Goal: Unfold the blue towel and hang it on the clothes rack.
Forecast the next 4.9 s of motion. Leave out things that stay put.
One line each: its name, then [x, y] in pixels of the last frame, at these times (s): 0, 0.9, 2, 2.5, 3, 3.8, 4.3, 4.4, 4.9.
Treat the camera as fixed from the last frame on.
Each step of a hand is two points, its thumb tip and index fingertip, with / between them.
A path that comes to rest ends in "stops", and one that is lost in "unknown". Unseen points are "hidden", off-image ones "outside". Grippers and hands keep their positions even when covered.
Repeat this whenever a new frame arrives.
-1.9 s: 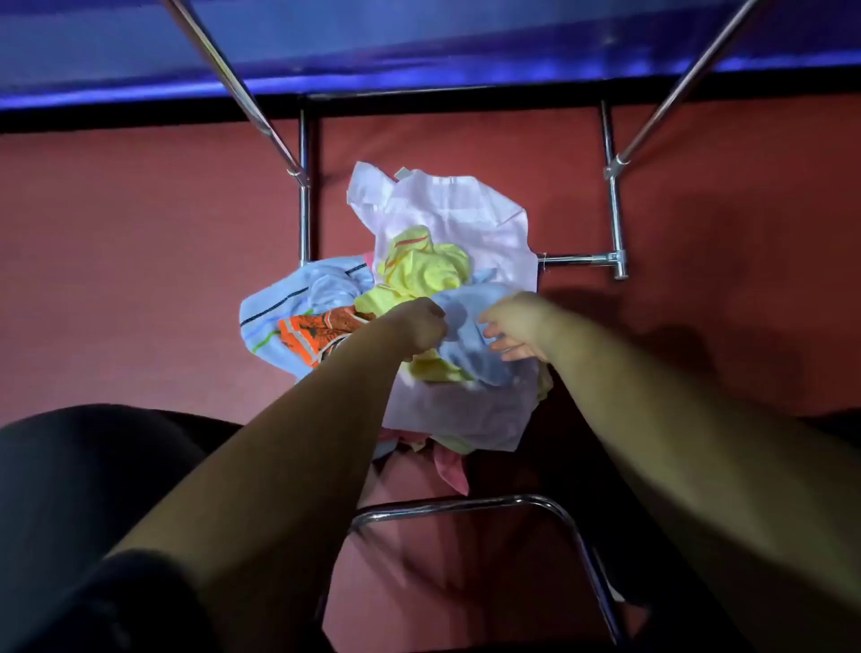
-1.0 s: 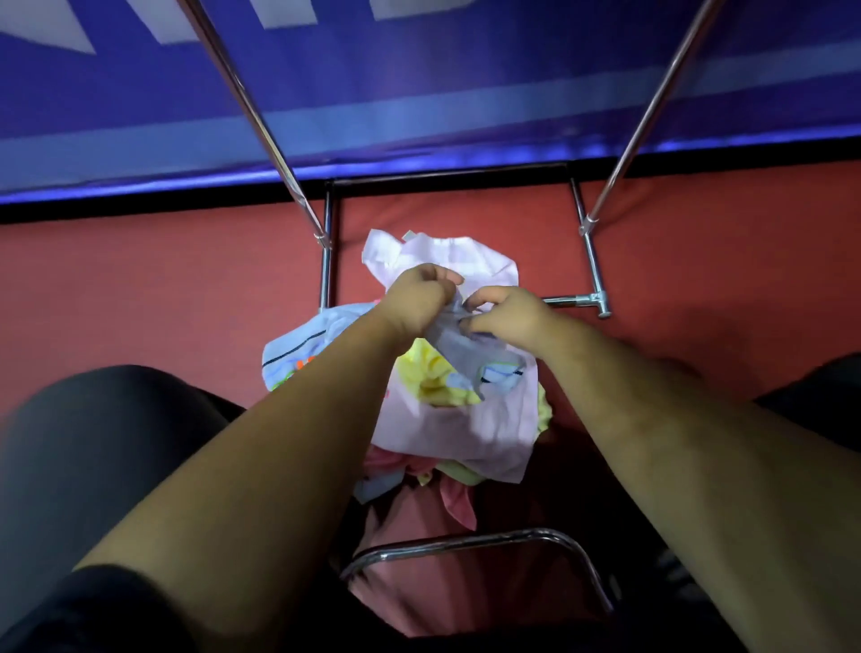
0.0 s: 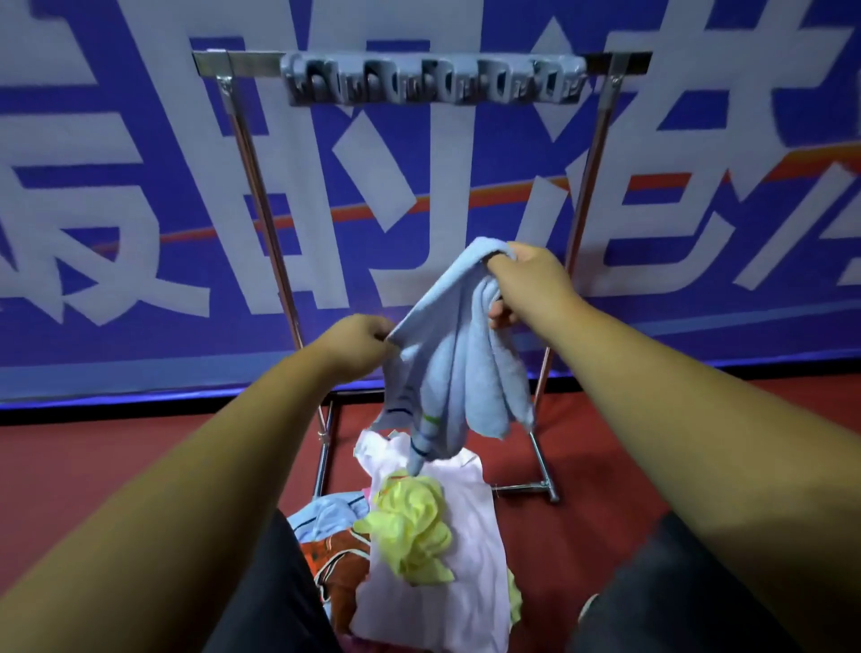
light blue striped towel: [457, 353] [427, 373] [408, 343] [378, 312] [448, 280] [410, 263] [410, 268] [410, 268] [401, 269]
left hand: [390, 352]/[388, 357] [467, 226]/[451, 246] [425, 155]/[402, 160] [405, 133]/[391, 152] [345, 194]/[344, 195] [316, 91]/[340, 87] [357, 90]/[385, 83] [355, 88]/[389, 79] [360, 84]/[371, 51]
right hand: [498, 264]/[486, 275] [446, 257]/[443, 257] [439, 183]/[434, 185] [420, 145]/[419, 158] [491, 21]/[488, 50] outside/[448, 1] [420, 44]/[408, 52] [416, 54]/[400, 62] [404, 84]/[396, 84]

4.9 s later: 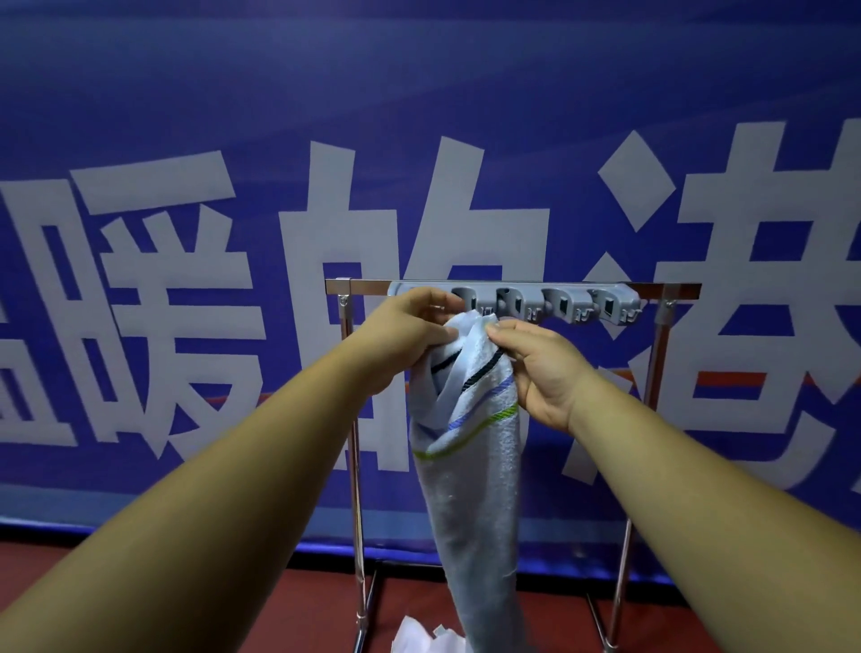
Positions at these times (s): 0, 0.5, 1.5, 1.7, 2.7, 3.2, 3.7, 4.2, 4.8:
light blue striped towel: [474, 491] [456, 499] [478, 458] [464, 461] [420, 458] [418, 499] [426, 516] [424, 504] [420, 485]
left hand: [452, 336]/[462, 313] [462, 329]/[465, 307] [399, 335]/[393, 352] [400, 289]/[381, 298] [368, 261]/[358, 263] [382, 305]/[382, 311] [415, 335]/[421, 333] [422, 321]/[430, 324] [430, 295]/[427, 313]
right hand: [486, 335]/[480, 336] [481, 328]/[478, 326] [496, 274]/[499, 274] [495, 271]/[500, 259] [474, 260]/[473, 262] [467, 315]/[464, 308] [430, 329]/[428, 317] [435, 310]/[427, 311] [449, 295]/[443, 292]

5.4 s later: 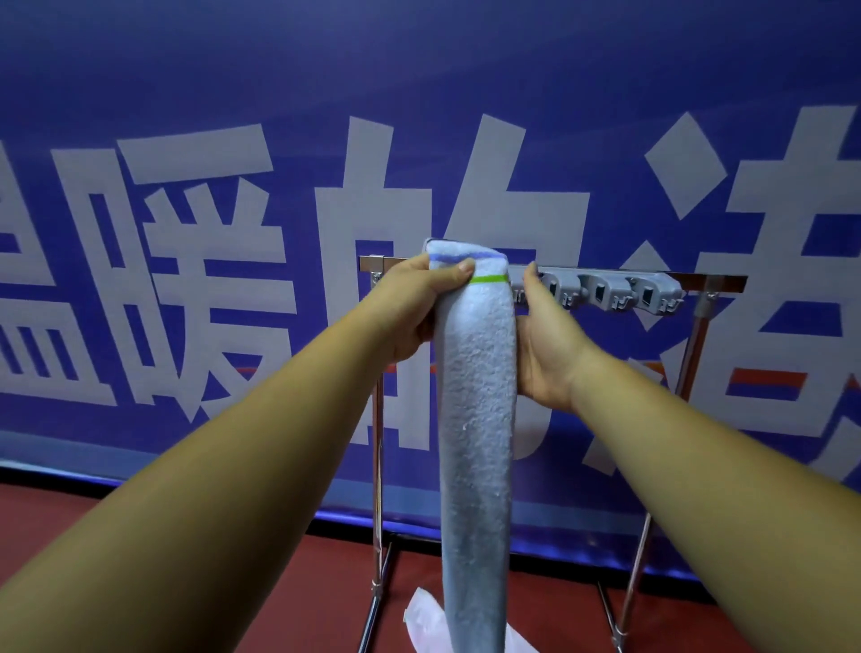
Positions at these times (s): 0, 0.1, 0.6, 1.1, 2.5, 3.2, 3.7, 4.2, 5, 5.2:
light blue striped towel: [476, 438] [474, 426] [470, 450] [468, 461] [448, 436] [435, 398] [453, 334] [448, 366] [426, 355] [427, 357]
left hand: [472, 269]/[478, 267] [462, 261]/[467, 257] [459, 304]/[459, 324] [447, 410]/[452, 408] [446, 340]/[444, 342] [406, 306]/[405, 307] [401, 263]/[398, 264] [400, 303]/[404, 304] [404, 411]/[403, 408] [400, 420]/[399, 420]
right hand: [524, 264]/[453, 320] [504, 284]/[454, 331] [476, 356]/[469, 347] [500, 368]/[503, 361] [495, 345]/[487, 348] [460, 322]/[460, 325] [460, 275]/[460, 276] [463, 310]/[461, 312] [434, 423]/[444, 426] [445, 412]/[453, 423]

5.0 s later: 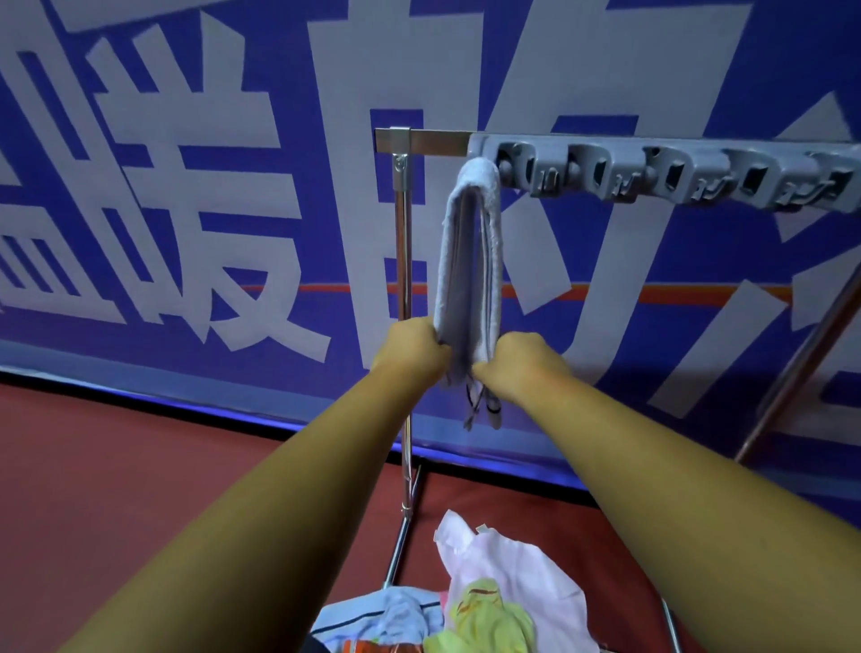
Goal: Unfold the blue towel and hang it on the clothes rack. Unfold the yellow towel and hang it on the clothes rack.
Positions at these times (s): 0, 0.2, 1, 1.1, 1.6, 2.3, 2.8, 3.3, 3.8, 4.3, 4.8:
light blue striped towel: [471, 276] [473, 278] [473, 280] [473, 281] [476, 388] stops
yellow towel: [484, 622] [484, 622] [484, 622] [484, 622] [484, 622] outside [500, 647] [518, 627] outside outside outside
left hand: [439, 349]/[437, 344] [434, 359]/[433, 358] [454, 340]/[442, 354] [449, 355]/[444, 366] [454, 516]/[453, 535] outside outside [506, 589]/[513, 573] [543, 620]/[552, 542] [539, 598]/[548, 593] [532, 547]/[521, 561]
right hand: [480, 366]/[492, 370] [494, 353]/[505, 368] [486, 351]/[505, 373] [489, 367]/[504, 392] [513, 531]/[510, 550] outside outside [512, 632]/[513, 627] [548, 552]/[538, 553] [564, 556]/[556, 567] [532, 608]/[538, 606]

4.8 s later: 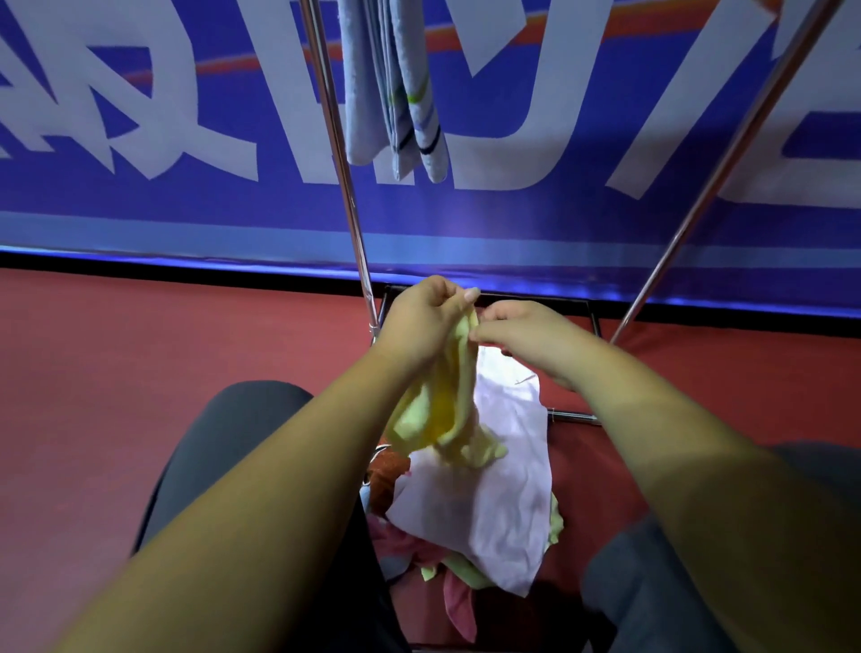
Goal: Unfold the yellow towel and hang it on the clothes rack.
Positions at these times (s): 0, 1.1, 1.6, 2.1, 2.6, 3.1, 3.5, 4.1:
yellow towel: [444, 397] [507, 323] [497, 336] [490, 332] [476, 335] [468, 328] [478, 330] [505, 324]
left hand: [471, 288]/[462, 306] [392, 338]/[414, 336] [422, 314]/[450, 311] [445, 323]/[460, 287] [459, 311]/[458, 281] [433, 317]/[455, 291] [420, 313]/[445, 309] [435, 282]/[411, 295]
right hand: [471, 338]/[477, 339] [530, 241]/[531, 248] [489, 293]/[476, 302] [480, 303]/[480, 293] [484, 294]/[487, 289] [498, 283]/[491, 284] [514, 275]/[513, 277] [522, 266]/[527, 275]

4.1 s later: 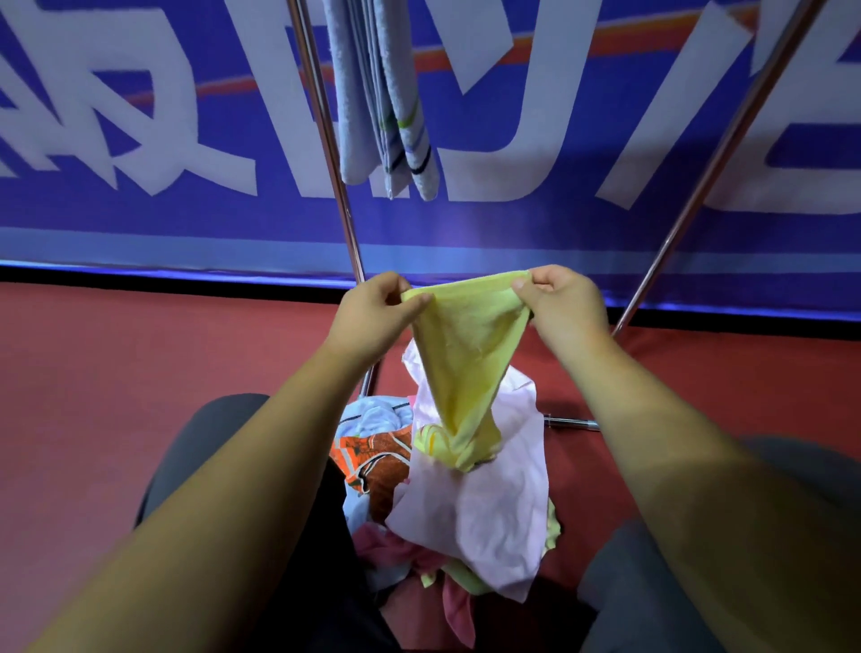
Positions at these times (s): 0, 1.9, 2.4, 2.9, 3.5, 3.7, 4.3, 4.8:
yellow towel: [467, 364] [428, 158] [437, 294] [442, 302] [447, 280] [440, 275] [417, 202] [394, 129]
left hand: [428, 297]/[405, 310] outside outside outside outside outside unknown

